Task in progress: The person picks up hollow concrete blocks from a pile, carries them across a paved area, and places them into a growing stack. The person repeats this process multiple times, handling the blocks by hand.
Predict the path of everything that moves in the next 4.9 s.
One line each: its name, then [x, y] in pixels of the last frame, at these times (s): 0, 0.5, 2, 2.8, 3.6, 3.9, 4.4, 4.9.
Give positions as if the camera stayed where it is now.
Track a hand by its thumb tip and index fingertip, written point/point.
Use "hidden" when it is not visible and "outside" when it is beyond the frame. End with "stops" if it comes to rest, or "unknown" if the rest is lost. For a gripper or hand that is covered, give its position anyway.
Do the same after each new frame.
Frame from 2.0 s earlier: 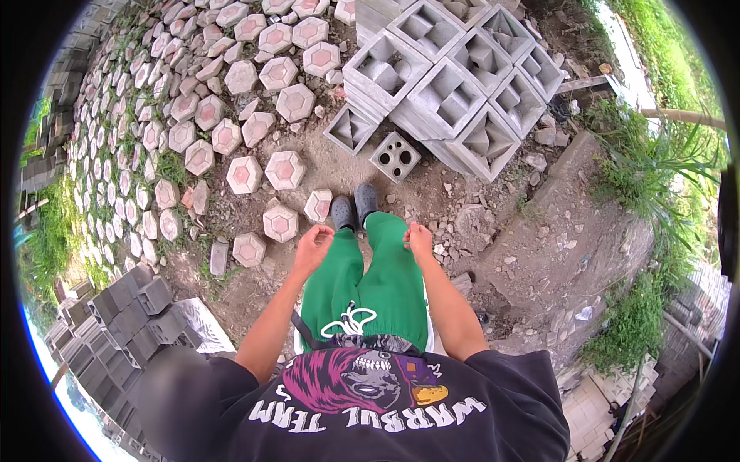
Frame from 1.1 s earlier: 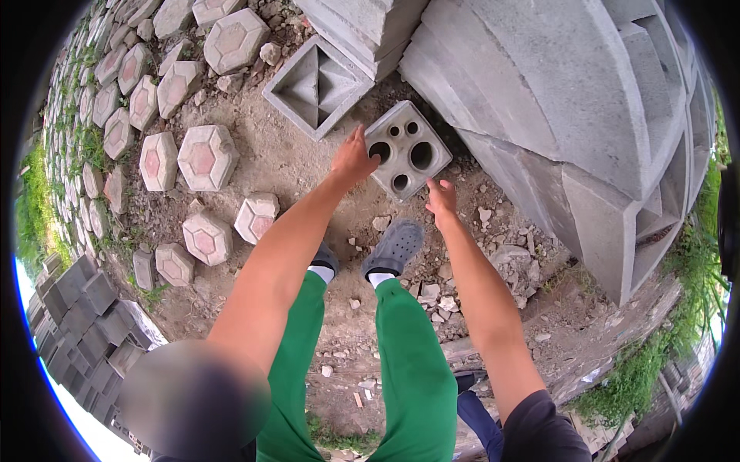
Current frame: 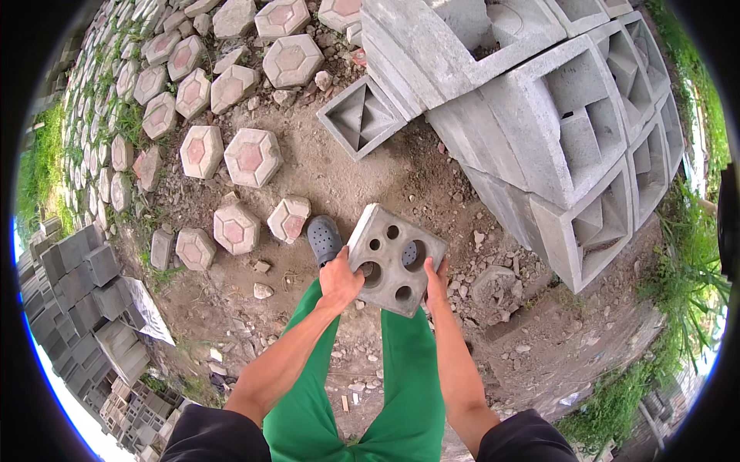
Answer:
square concrete block with five round holes: [391, 261] [341, 360] hidden hidden hidden hidden hidden hidden
left hand: [357, 272]/[344, 247] [252, 417]/[227, 369] unknown
right hand: [429, 257]/[437, 253] [466, 371]/[400, 333] unknown

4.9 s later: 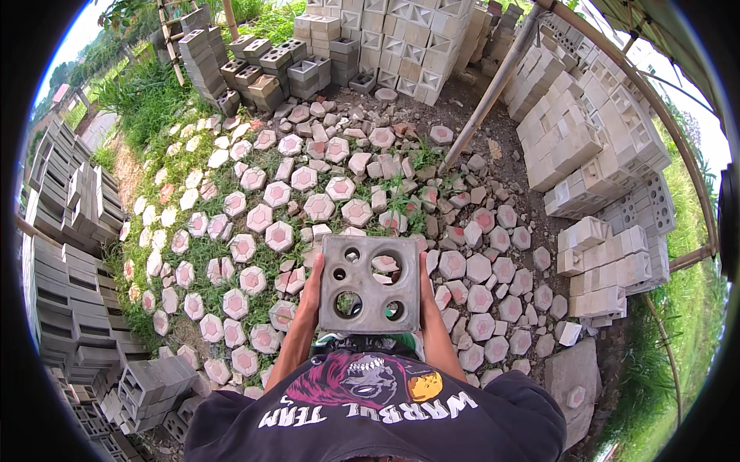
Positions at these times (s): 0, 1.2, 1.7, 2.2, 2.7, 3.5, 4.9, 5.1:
square concrete block with five round holes: [370, 283] [343, 156] [358, 108] [364, 86] [355, 59] [363, 46] [367, 45] [367, 54]
left hand: [319, 258]/[338, 262] [307, 125]/[322, 141] [328, 85]/[340, 100] [336, 65]/[347, 79] [332, 41]/[341, 55] [342, 39]/[348, 52] [353, 38]/[353, 46] [354, 48]/[353, 55]
right hand: [425, 255]/[397, 262] [390, 138]/[370, 149] [397, 97]/[379, 106] [398, 80]/[382, 89] [389, 54]/[375, 61] [389, 45]/[376, 51] [384, 43]/[380, 53] [379, 52]/[379, 62]

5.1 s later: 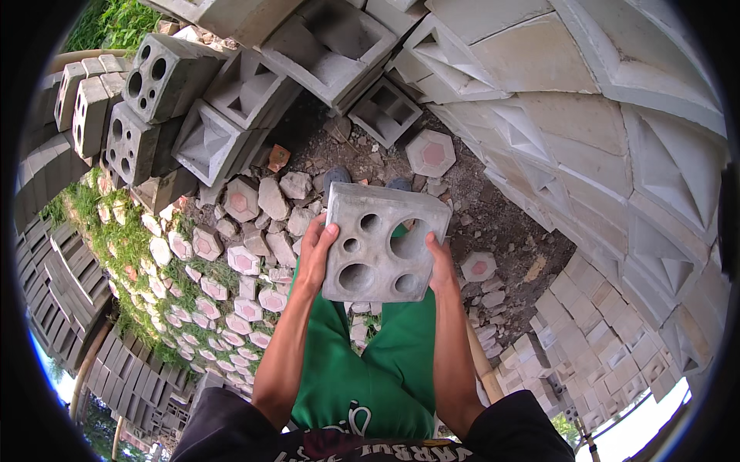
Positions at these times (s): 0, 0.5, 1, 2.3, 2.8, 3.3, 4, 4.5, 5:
square concrete block with five round holes: [384, 244] [389, 167] [397, 131] [391, 127] [393, 128] [390, 122] [389, 114] stops
left hand: [334, 225]/[335, 214] [366, 140]/[364, 144] [380, 109]/[372, 113] [341, 120]/[343, 126] [347, 123]/[365, 122] [342, 112]/[361, 109] [346, 119]/[363, 111] [347, 116]/[363, 108] [347, 110]/[362, 104]
right hand: [429, 234]/[420, 224] [413, 168]/[411, 163] [417, 134]/[412, 133] [413, 129]/[418, 128] [429, 130]/[424, 128] [426, 129]/[424, 126] [439, 125]/[422, 115] [430, 122]/[413, 110] [426, 121]/[409, 109]

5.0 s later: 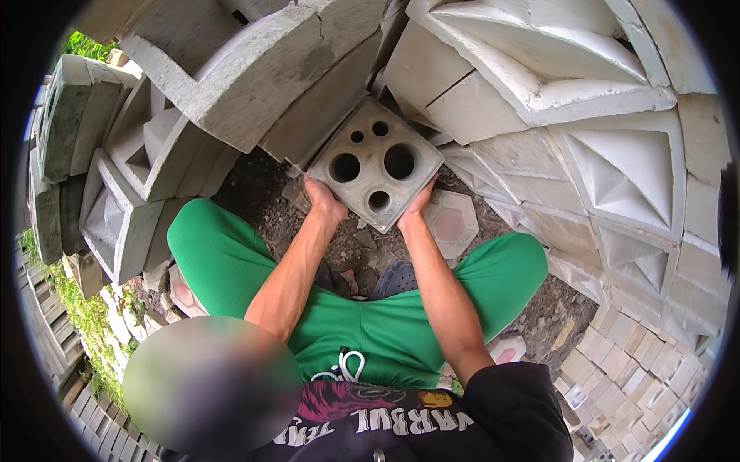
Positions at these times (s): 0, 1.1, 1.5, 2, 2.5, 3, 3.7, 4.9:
square concrete block with five round holes: [373, 163] [372, 162] [371, 159] [371, 158] [369, 161] [372, 161] [266, 204] hidden
left hand: [314, 163]/[339, 152] [312, 162]/[341, 154] [312, 160]/[341, 150] [340, 165]/[339, 167] [340, 173]/[337, 174] [346, 174]/[341, 182] [222, 394]/[285, 434] unknown

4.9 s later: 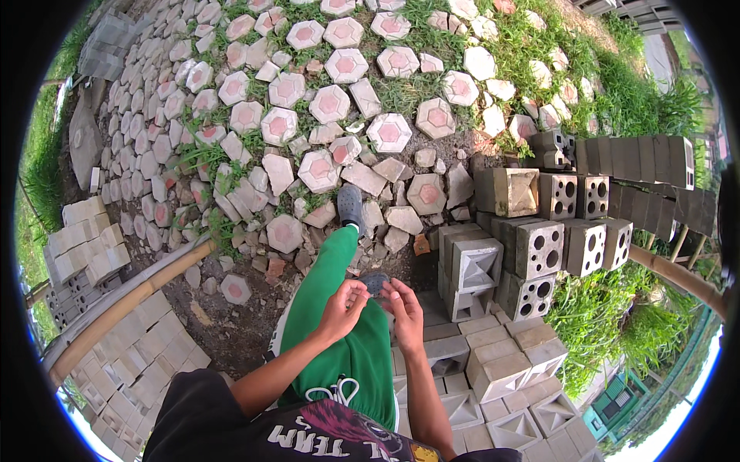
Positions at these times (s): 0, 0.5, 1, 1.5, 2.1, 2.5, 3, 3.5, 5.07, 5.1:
left hand: [366, 294]/[363, 289] [305, 165]/[308, 165] [233, 16]/[256, 26] outside [132, 10]/[138, 4] [125, 8]/[127, 3] [114, 5]/[114, 10] [96, 19]/[94, 25] unknown
right hand: [395, 294]/[393, 281] [350, 146]/[348, 140] outside/[310, 4] outside outside outside outside unknown

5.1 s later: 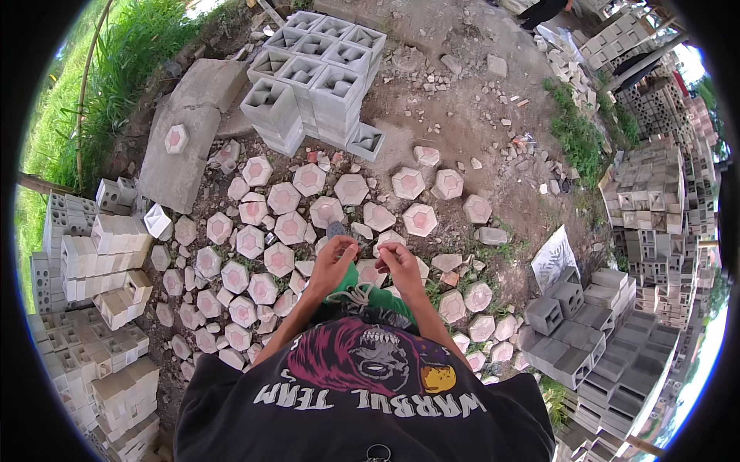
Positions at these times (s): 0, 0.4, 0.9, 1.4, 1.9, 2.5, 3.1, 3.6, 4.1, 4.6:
left hand: [353, 246]/[354, 243] [339, 158]/[341, 157] [347, 105]/[345, 107] [337, 78]/[333, 81] [313, 56]/[310, 59] [330, 80]/[324, 87] [341, 100]/[330, 113] [338, 102]/[332, 110] [346, 106]/[337, 112] [333, 103]/[332, 111]
right hand: [383, 249]/[378, 248] [369, 164]/[365, 167] [377, 97]/[374, 102] [366, 67]/[365, 73] [349, 46]/[349, 50] [353, 53]/[354, 56] [357, 84]/[369, 87] [356, 89]/[363, 91] [366, 92]/[370, 94] [359, 83]/[366, 91]

